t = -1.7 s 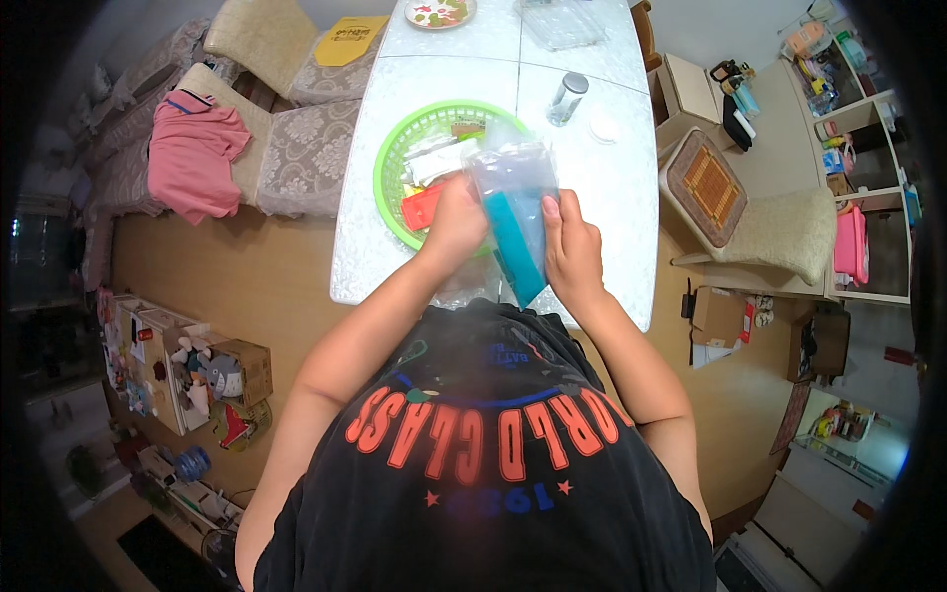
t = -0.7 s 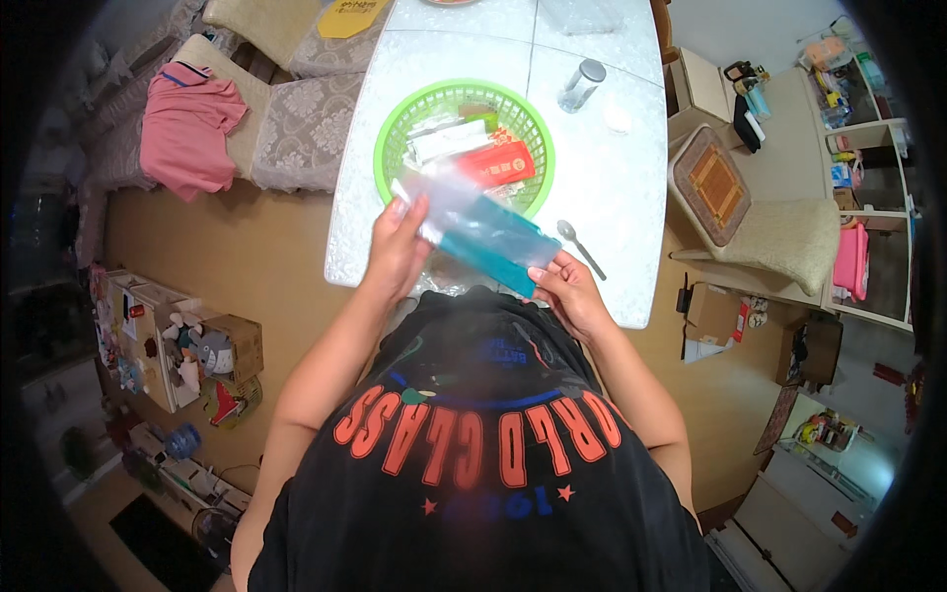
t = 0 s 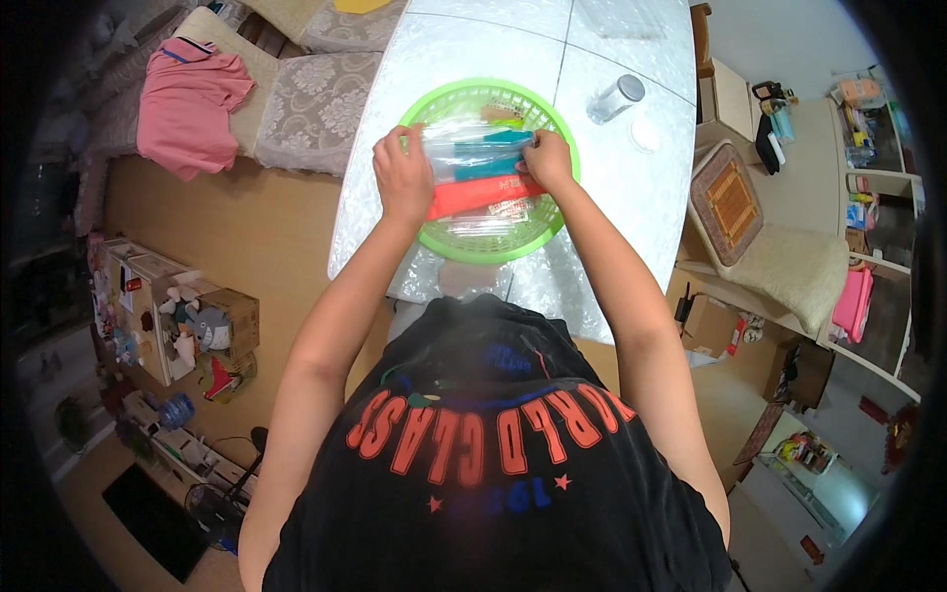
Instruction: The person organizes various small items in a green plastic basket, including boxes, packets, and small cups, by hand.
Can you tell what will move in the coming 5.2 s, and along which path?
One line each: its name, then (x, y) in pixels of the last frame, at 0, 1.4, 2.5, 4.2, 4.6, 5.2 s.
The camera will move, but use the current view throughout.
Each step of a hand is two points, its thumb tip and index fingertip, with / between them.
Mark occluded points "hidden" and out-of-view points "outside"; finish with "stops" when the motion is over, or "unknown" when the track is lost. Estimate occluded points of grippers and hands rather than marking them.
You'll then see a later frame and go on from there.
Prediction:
clear zip bag with teal packet: (476, 151) (479, 145) (490, 169) (750, 141) (687, 75) (660, 24)
green plastic basket: (485, 170) (485, 170) (493, 200) (727, 157) (671, 97) (650, 72)
left hand: (428, 163)/(426, 144) (457, 181)/(478, 133) (414, 227)/(407, 208) (688, 248)/(677, 237) (684, 190)/(672, 181) (617, 22)/(599, 14)
right hand: (523, 152)/(522, 153) (502, 174)/(492, 135) (554, 264)/(558, 244) (754, 193)/(745, 178) (710, 117)/(693, 102) (680, 63)/(671, 71)

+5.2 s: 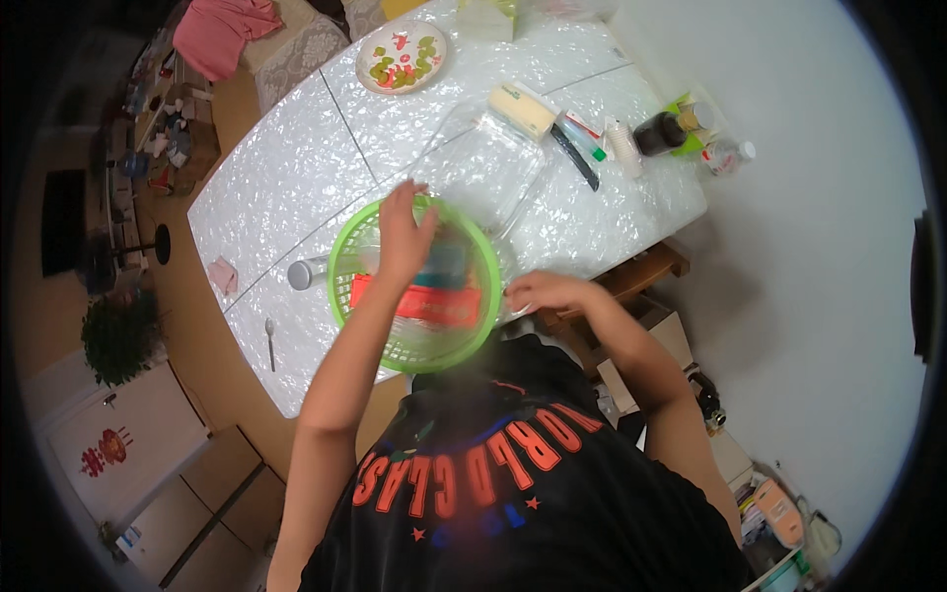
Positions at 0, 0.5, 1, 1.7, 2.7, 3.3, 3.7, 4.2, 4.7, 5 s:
green plastic basket: (416, 284) (416, 284) (416, 284) (420, 280) (419, 263) stops
clear plastic tray: (481, 170) (466, 164) (395, 138) stops
black sheathed knife: (576, 155) (568, 153) (536, 152) (399, 323) (415, 310) stops
stack of white paper cups in a plastic sleeve: (623, 147) (623, 147) (623, 147) (623, 147) (511, 215) (373, 268) (325, 280) (304, 300) (281, 315) (292, 316)
left hand: (431, 210)/(419, 188) (425, 171)/(394, 148) (356, 187)/(348, 178) (390, 329)/(348, 324) (377, 278)/(348, 256) (355, 251)/(355, 235) (307, 274)/(297, 258) (282, 313)/(259, 309) (243, 314)/(266, 296) (251, 314)/(282, 296)
right hand: (511, 299)/(506, 296) (578, 188)/(587, 184) (542, 195)/(543, 189) (436, 344)/(426, 336) (546, 238)/(539, 230) (447, 326)/(434, 275) (438, 313)/(437, 319) (444, 275)/(425, 270) (418, 321)/(394, 294) (406, 292)/(405, 285)

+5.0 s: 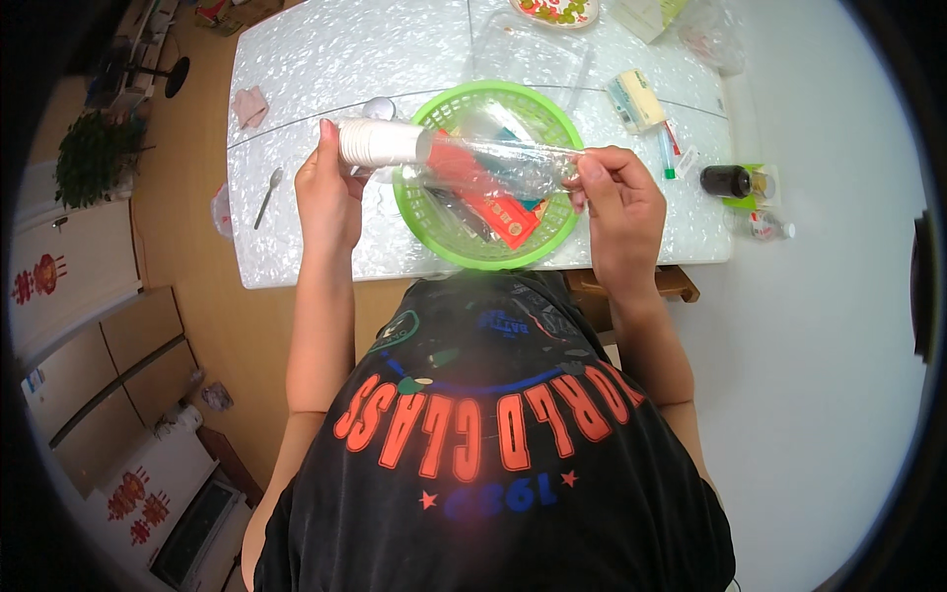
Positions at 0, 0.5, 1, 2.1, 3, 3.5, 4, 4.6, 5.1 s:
stack of white paper cups in a plastic sleeve: (385, 144) (399, 165) (466, 179) (530, 154) (533, 149) (528, 141) (519, 135) (542, 129) (443, 149)
left hand: (320, 123)/(365, 125) (348, 138)/(371, 148) (403, 133)/(441, 152) (457, 148)/(499, 152) (465, 168)/(475, 162) (495, 158)/(483, 135) (504, 150)/(488, 119) (468, 154)/(476, 132) (448, 105)/(414, 48)
right hand: (574, 173)/(567, 168) (599, 147)/(597, 166) (473, 228)/(530, 96) (498, 155)/(510, 119) (618, 109)/(559, 99) (583, 134)/(552, 70) (549, 124)/(526, 91) (531, 143)/(528, 106) (486, 193)/(463, 157)

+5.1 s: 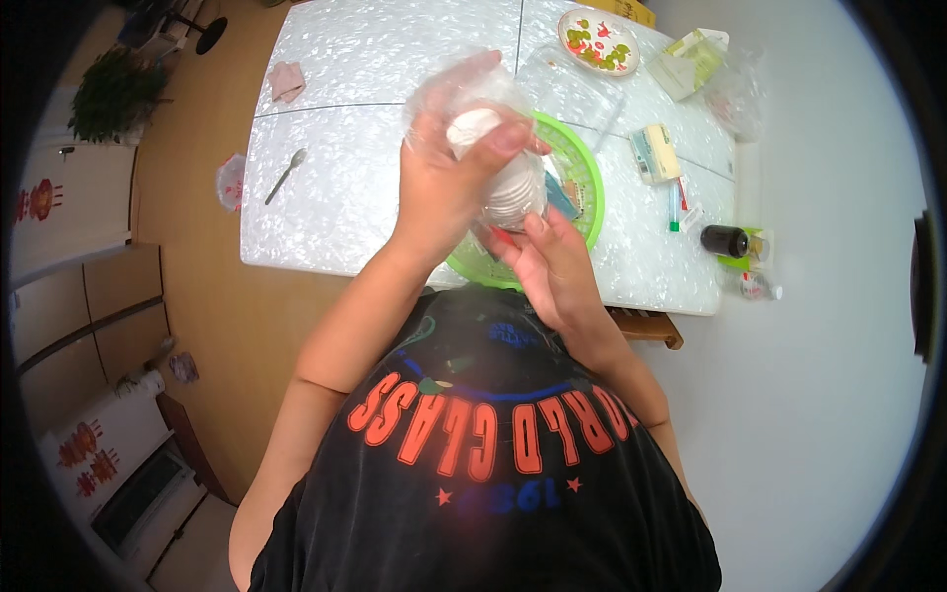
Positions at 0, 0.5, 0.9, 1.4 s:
stack of white paper cups in a plastic sleeve: (497, 166) (499, 155) (493, 164) (508, 149)
left hand: (533, 130)/(496, 67) (555, 194)/(517, 116) (547, 200)/(460, 58) (538, 218)/(489, 90)
right hand: (531, 215)/(510, 178) (551, 207)/(507, 174) (549, 214)/(512, 172) (544, 207)/(513, 170)

